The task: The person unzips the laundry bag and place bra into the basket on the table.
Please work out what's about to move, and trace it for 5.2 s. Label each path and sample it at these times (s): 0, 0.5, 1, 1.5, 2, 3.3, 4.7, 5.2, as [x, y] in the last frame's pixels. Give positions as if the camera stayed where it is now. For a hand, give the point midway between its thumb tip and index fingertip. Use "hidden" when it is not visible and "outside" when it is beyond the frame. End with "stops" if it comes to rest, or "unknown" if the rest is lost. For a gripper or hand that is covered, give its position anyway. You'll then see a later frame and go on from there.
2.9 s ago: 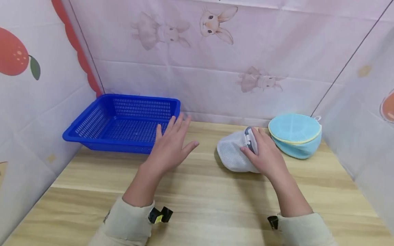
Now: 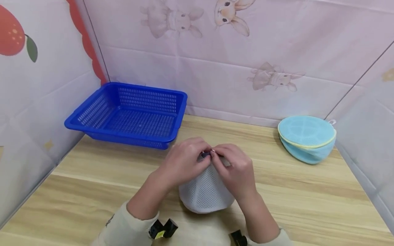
white mesh laundry bag: [207, 188] [209, 179] [207, 182] [205, 184] [206, 184] [206, 187] [208, 186] [211, 180]
right hand: [211, 151] [221, 147] [217, 149] [216, 150] [218, 149] [218, 150] [220, 150] [224, 148]

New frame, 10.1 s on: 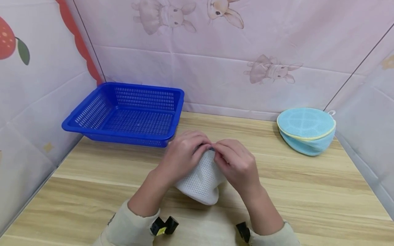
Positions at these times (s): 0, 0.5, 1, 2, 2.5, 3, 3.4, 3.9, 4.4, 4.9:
white mesh laundry bag: [202, 177] [200, 170] [202, 172] [202, 174] [205, 168] [205, 174] [205, 174] [205, 166] [206, 164] [206, 173]
left hand: [207, 145] [201, 139] [204, 141] [205, 142] [201, 139] [209, 143] [208, 143] [200, 137] [200, 137] [211, 145]
right hand: [214, 147] [219, 145] [217, 142] [216, 142] [222, 138] [216, 142] [215, 142] [222, 139] [222, 139] [213, 142]

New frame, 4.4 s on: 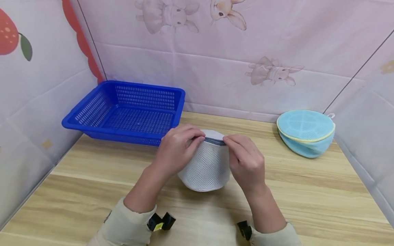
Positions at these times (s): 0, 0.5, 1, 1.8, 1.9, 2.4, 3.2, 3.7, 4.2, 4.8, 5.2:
white mesh laundry bag: [207, 165] [207, 173] [208, 172] [207, 171] [207, 171] [208, 171] [210, 167] [209, 169] [210, 165] [210, 172] [210, 170]
left hand: [202, 138] [213, 145] [211, 145] [211, 145] [213, 145] [212, 146] [210, 145] [212, 146] [207, 144] [215, 147] [212, 147]
right hand: [224, 139] [215, 143] [217, 142] [218, 142] [217, 142] [217, 142] [217, 142] [215, 143] [222, 141] [216, 143] [218, 142]

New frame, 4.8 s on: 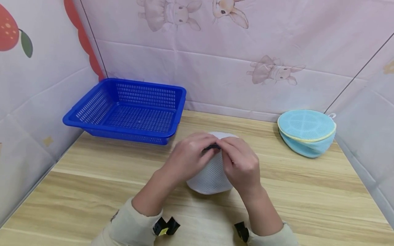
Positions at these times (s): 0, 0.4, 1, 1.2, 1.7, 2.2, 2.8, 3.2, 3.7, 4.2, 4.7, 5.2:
white mesh laundry bag: [211, 171] [211, 169] [212, 165] [213, 165] [211, 170] [211, 166] [210, 173] [210, 171] [210, 169] [209, 173] [211, 171] [221, 165]
left hand: [216, 146] [213, 145] [211, 143] [210, 142] [214, 145] [209, 142] [213, 144] [210, 144] [211, 143] [215, 144] [214, 145] [217, 158]
right hand: [218, 142] [219, 141] [225, 138] [226, 138] [218, 141] [227, 137] [217, 141] [222, 139] [224, 138] [220, 140] [224, 138] [231, 133]

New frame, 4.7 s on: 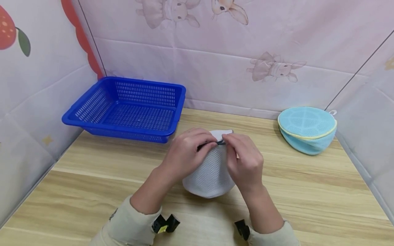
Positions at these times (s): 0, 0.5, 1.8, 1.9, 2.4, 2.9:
white mesh laundry bag: [211, 170] [220, 164] [220, 176] [220, 177] [227, 175] [228, 177]
black and yellow bra: hidden hidden [219, 162] [219, 162] [213, 153] [213, 149]
left hand: [213, 143] [217, 156] [213, 147] [214, 143] [217, 165] [216, 172]
right hand: [224, 137] [231, 132] [218, 144] [220, 143] [237, 137] [231, 151]

